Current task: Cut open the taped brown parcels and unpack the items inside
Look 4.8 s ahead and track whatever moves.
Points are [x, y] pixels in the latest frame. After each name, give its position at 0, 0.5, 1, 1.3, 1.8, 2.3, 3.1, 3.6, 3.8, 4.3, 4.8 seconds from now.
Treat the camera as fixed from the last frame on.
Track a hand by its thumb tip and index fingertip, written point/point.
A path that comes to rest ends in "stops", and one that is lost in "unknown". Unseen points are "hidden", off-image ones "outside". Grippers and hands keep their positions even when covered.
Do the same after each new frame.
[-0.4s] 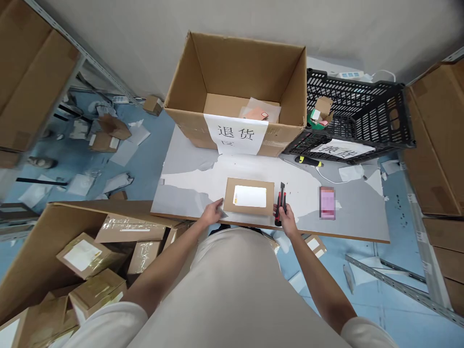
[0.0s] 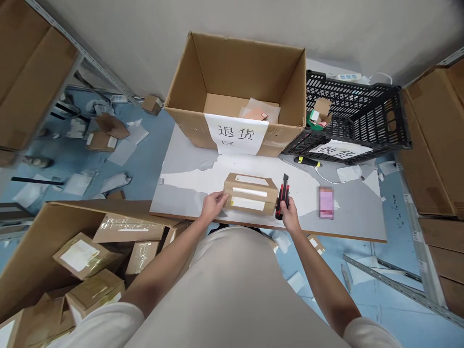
red and black utility knife: [282, 196] [280, 187] [245, 183] [243, 182] [280, 188] [297, 199] [287, 205] [287, 213] [284, 221] [282, 209] [276, 177]
left hand: [228, 198]/[227, 197] [239, 199]/[238, 188] [238, 199]/[245, 194] [239, 198]/[244, 196] [239, 197]/[244, 194] [246, 202]/[247, 189] [253, 204]/[254, 175] [254, 203]/[254, 175] [253, 203]/[254, 175] [246, 181]/[247, 170] [236, 200]/[234, 200]
right hand: [282, 201]/[280, 199] [281, 189]/[279, 187] [252, 190]/[241, 180] [251, 189]/[239, 181] [290, 191]/[274, 185] [303, 206]/[301, 194] [290, 213]/[287, 202] [290, 216]/[288, 204] [285, 223]/[284, 210] [286, 210]/[283, 208] [275, 176]/[275, 177]

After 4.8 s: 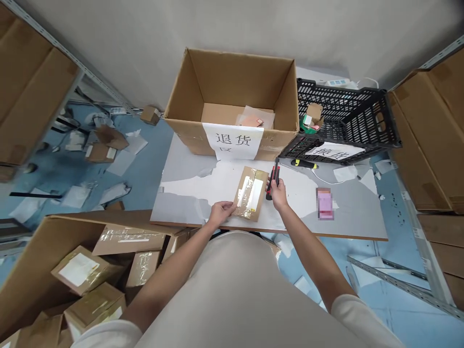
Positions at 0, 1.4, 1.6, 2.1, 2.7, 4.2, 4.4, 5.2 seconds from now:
red and black utility knife: [273, 180] [283, 185] [287, 201] [283, 204] [283, 216] [283, 208] stops
left hand: [235, 205]/[233, 204] [232, 196]/[224, 185] [242, 201]/[239, 179] [248, 208]/[246, 180] [247, 208]/[246, 181] [241, 216]/[242, 214] [240, 209]/[244, 207] [235, 214]/[236, 181]
right hand: [273, 179]/[272, 179] [285, 186]/[284, 186] [286, 200]/[287, 193] [285, 207]/[284, 196] [286, 222]/[281, 209] [264, 175]/[262, 172] [266, 173]/[266, 167] [262, 210]/[265, 204]

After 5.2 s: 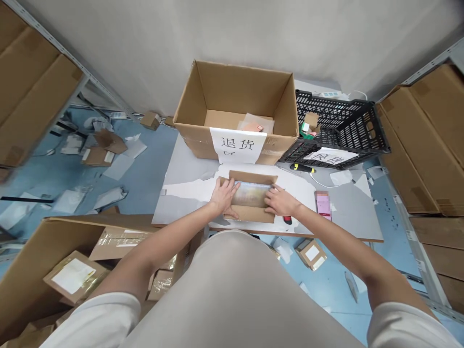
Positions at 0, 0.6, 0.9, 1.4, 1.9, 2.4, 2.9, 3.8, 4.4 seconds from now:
small taped brown parcel: [250, 196] [249, 193] [247, 192] [247, 191] [250, 182] [251, 192] [240, 187] stops
yellow cartoon book: hidden hidden hidden hidden [246, 187] [250, 184] [250, 184] [250, 184] [281, 190]
white foam wrapping sheet: [251, 194] [243, 193] [242, 193] [241, 193] [246, 187] [248, 184] [257, 193] [251, 175] [171, 182]
left hand: [239, 215]/[240, 183] [235, 216]/[233, 178] [235, 214]/[233, 178] [236, 213]/[233, 177] [241, 206]/[226, 173] [233, 201]/[227, 175] [258, 182]/[251, 168] [228, 180]/[234, 180] [152, 192]/[152, 180]
right hand: [265, 211]/[268, 205] [258, 195]/[253, 185] [257, 194]/[253, 187] [256, 195]/[254, 190] [265, 186]/[261, 183] [268, 183]/[263, 178] [259, 162]/[261, 168] [268, 197]/[268, 179] [294, 201]/[298, 193]

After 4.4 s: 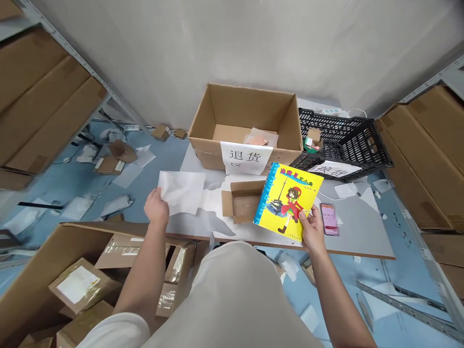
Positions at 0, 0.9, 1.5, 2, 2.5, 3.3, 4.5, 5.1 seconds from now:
small taped brown parcel: [245, 202] [245, 202] [245, 202] [245, 202] [245, 202] [245, 202] [254, 198] [388, 276]
yellow cartoon book: [288, 201] [271, 199] [269, 195] [283, 205] [280, 202] [273, 159] hidden hidden
white foam wrapping sheet: [181, 191] [218, 184] [218, 184] [218, 184] [218, 184] [218, 184] [218, 184] [377, 237]
left hand: [164, 201]/[164, 189] [249, 221]/[253, 213] [243, 210]/[239, 207] [256, 216]/[260, 215] [249, 215]/[261, 216] [239, 210]/[239, 205] [234, 218]/[235, 218] [314, 256]/[311, 236]
right hand: [301, 212]/[304, 205] [297, 210]/[292, 193] [295, 179]/[286, 170] [297, 187]/[295, 165] [300, 183]/[294, 177] [304, 136]/[295, 139] [282, 205]/[283, 199] [372, 328]/[385, 329]

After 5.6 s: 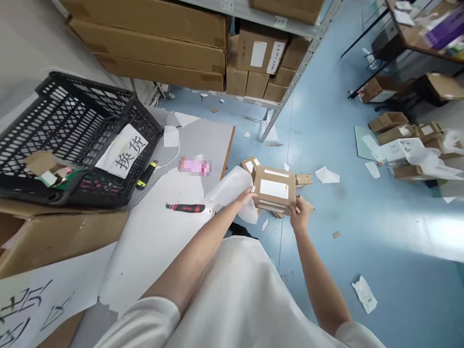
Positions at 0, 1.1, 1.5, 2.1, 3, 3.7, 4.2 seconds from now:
brown parcel with yellow tape and white labels: outside outside outside outside [124, 325] [148, 265] [161, 254]
left hand: [257, 195]/[257, 187] outside outside outside outside [150, 288]/[135, 297] unknown

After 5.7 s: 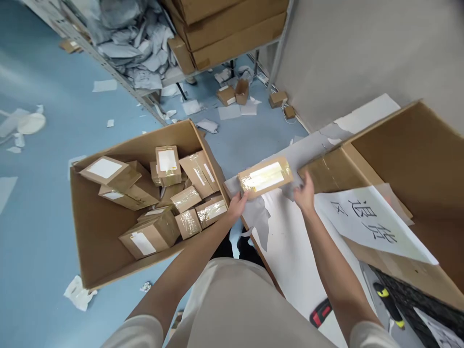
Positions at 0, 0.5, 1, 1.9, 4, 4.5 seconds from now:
brown parcel with large white label: [168, 164] [168, 164] [167, 167] [167, 208] [279, 208] [279, 208]
brown parcel with shiny tape: [186, 199] [186, 199] [186, 199] [186, 199] hidden [166, 213]
left hand: [247, 194]/[247, 194] [169, 189]/[175, 193] [165, 181]/[167, 184] [140, 225]/[140, 214] unknown
right hand: [297, 188]/[307, 173] [178, 177]/[174, 172] [169, 157]/[165, 148] [188, 217]/[196, 197] unknown

